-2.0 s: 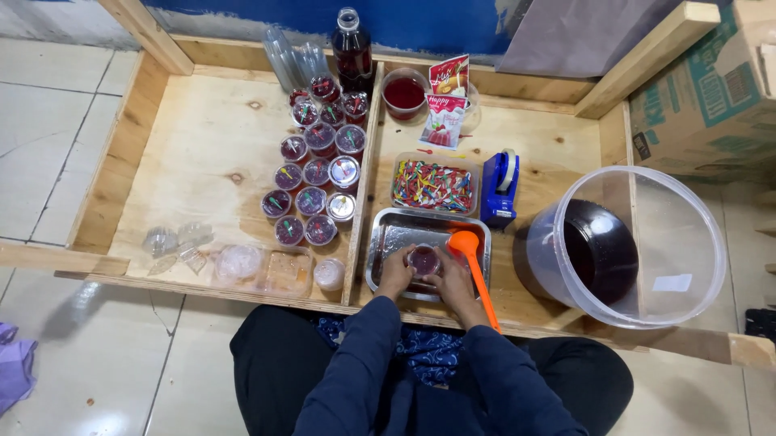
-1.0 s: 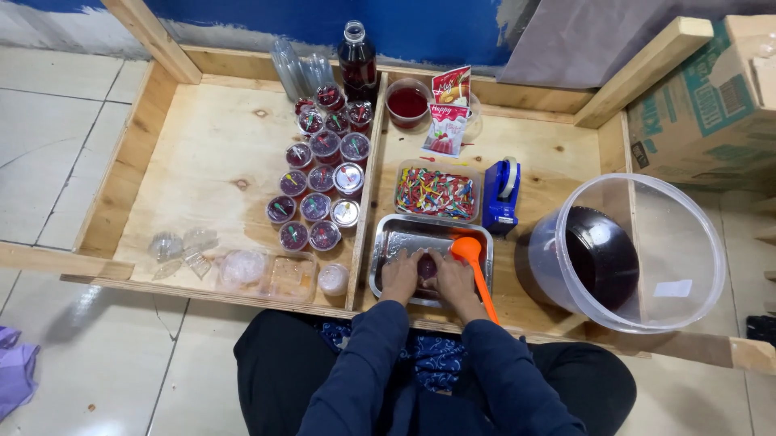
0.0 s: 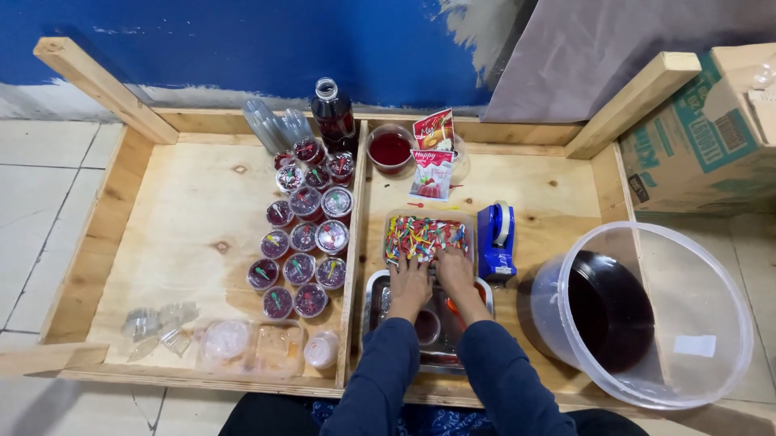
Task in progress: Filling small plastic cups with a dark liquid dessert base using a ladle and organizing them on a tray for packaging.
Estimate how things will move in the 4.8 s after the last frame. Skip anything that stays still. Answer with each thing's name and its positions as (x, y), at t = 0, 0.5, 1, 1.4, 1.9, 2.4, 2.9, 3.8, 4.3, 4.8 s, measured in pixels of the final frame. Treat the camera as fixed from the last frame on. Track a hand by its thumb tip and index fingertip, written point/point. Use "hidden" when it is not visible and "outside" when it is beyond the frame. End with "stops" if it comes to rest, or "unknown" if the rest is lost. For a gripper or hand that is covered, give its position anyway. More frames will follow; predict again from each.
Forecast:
tiny plastic dessert spoon: hidden hidden hidden (435, 268) (438, 320) (434, 332) (434, 327) (435, 320) (429, 319) hidden
left hand: (432, 279)/(425, 265) (429, 280)/(423, 263) (420, 266)/(422, 252) (432, 277)/(431, 264) (439, 324)/(437, 318) (429, 334)/(425, 332) (417, 333)/(416, 332) (427, 320)/(425, 316) (422, 324)/(423, 317) (412, 329)/(419, 319)
right hand: (434, 262)/(437, 259) (428, 256)/(432, 252) (443, 248)/(444, 243) (444, 270)/(443, 264) (443, 324)/(439, 311) (438, 344)/(440, 331) (442, 348)/(441, 344) (439, 329)/(445, 312) (432, 326)/(445, 304) (424, 326)/(436, 297)

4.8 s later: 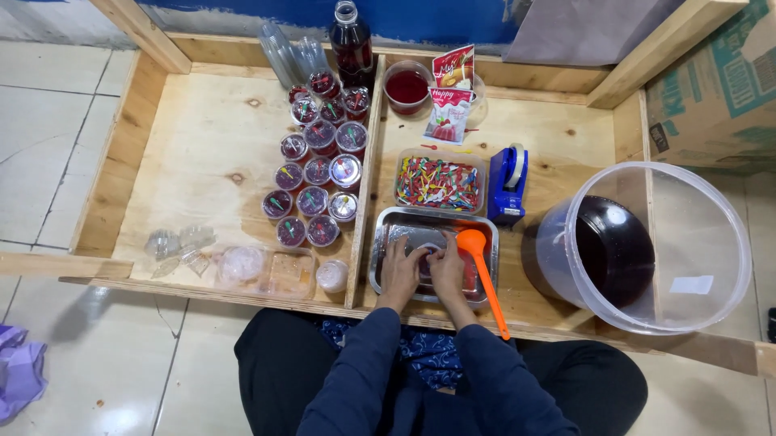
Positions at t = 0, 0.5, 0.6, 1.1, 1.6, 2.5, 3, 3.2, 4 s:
left hand: (418, 261)/(426, 252) (415, 263)/(427, 254) (415, 264)/(427, 254) (421, 259)/(427, 251) (439, 271)/(433, 269) (425, 265)/(419, 268) (425, 262)/(408, 252) (426, 263)/(418, 257) (427, 260)/(419, 257)
right hand: (429, 259)/(443, 233) (430, 260)/(440, 229) (430, 261)/(441, 228) (441, 261)/(444, 250) (441, 273)/(440, 266) (430, 263)/(432, 246) (431, 264)/(445, 247) (431, 263)/(441, 256) (432, 262)/(440, 258)

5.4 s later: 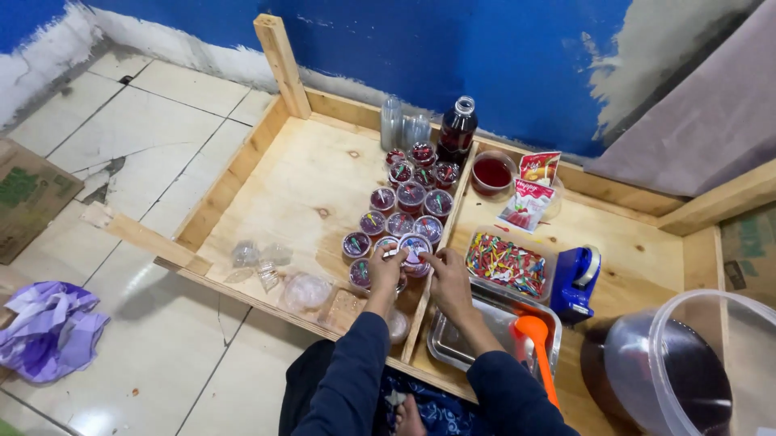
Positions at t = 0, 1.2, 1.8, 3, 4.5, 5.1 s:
lidded cup of dark red dessert: (415, 253) (383, 189) stops
tiny plastic dessert spoon: (413, 251) (383, 186) stops
empty clear plastic cup: (396, 325) (396, 325) (396, 325) (389, 320) (531, 350) (540, 345)
left hand: (405, 250)/(396, 247) (375, 193)/(370, 186) (374, 192)/(368, 187) (386, 336)/(381, 299) (565, 394)/(537, 336) (567, 381)/(543, 330)
right hand: (436, 270)/(420, 253) (404, 202)/(390, 189) (404, 205)/(389, 190) (393, 321)/(390, 303) (554, 368)/(552, 373) (557, 390)/(559, 366)

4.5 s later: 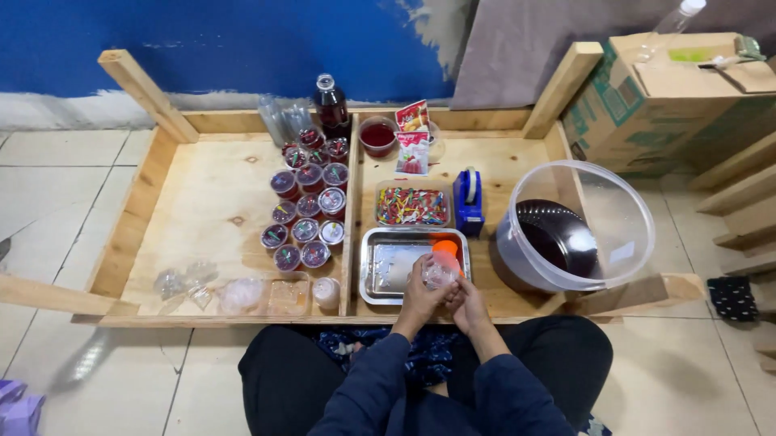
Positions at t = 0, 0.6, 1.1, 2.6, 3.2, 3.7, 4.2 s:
empty clear plastic cup: (440, 271) (448, 263) (471, 252) (482, 280) stops
orange plastic ladle: (451, 256) (463, 262) (596, 265) hidden (568, 247) (539, 231) (546, 256)
left hand: (459, 288)/(430, 254) (464, 280)/(437, 249) (488, 267)/(460, 240) (494, 301)/(472, 268) stops
right hand: (458, 277)/(458, 282) (471, 296)/(468, 277) (638, 321)/(625, 297) (559, 246)/(557, 250) (576, 240)/(577, 243) (545, 237)/(543, 237) (555, 251)/(554, 251)

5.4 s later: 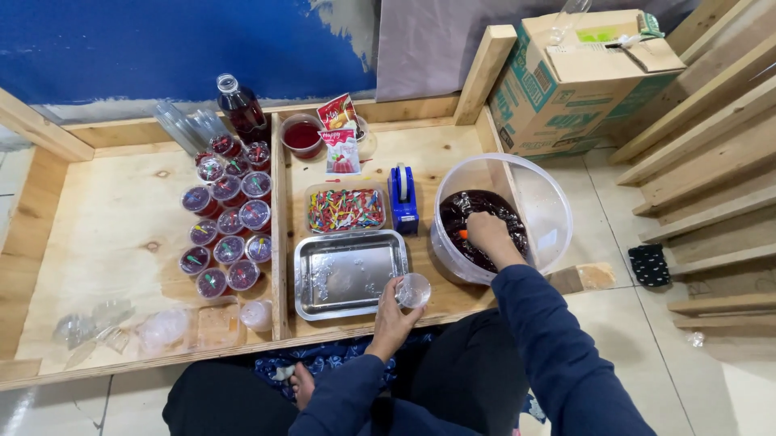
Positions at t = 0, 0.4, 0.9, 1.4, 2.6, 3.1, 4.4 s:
orange plastic ladle: (463, 234) (465, 240) (467, 247) (479, 235) hidden (471, 238) (507, 252)
right hand: (477, 231)/(476, 232) (498, 219)/(496, 224) (478, 246)/(478, 246) (498, 228)/(494, 234) (502, 223)/(501, 225) (483, 239)/(480, 240) (516, 238)/(520, 243)

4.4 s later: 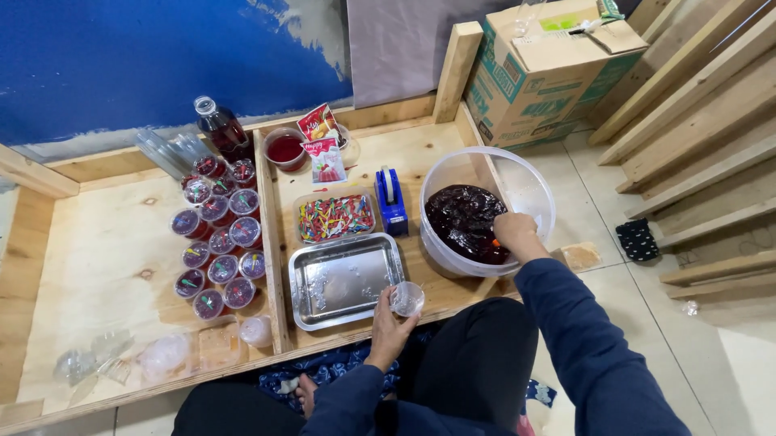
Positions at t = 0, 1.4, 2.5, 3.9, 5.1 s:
orange plastic ladle: (496, 242) (460, 213) (464, 200) hidden (478, 209)
right hand: (503, 228)/(508, 233) (471, 215)/(474, 221) (473, 204)/(467, 204) (494, 222)/(495, 227) (487, 216)/(490, 217)

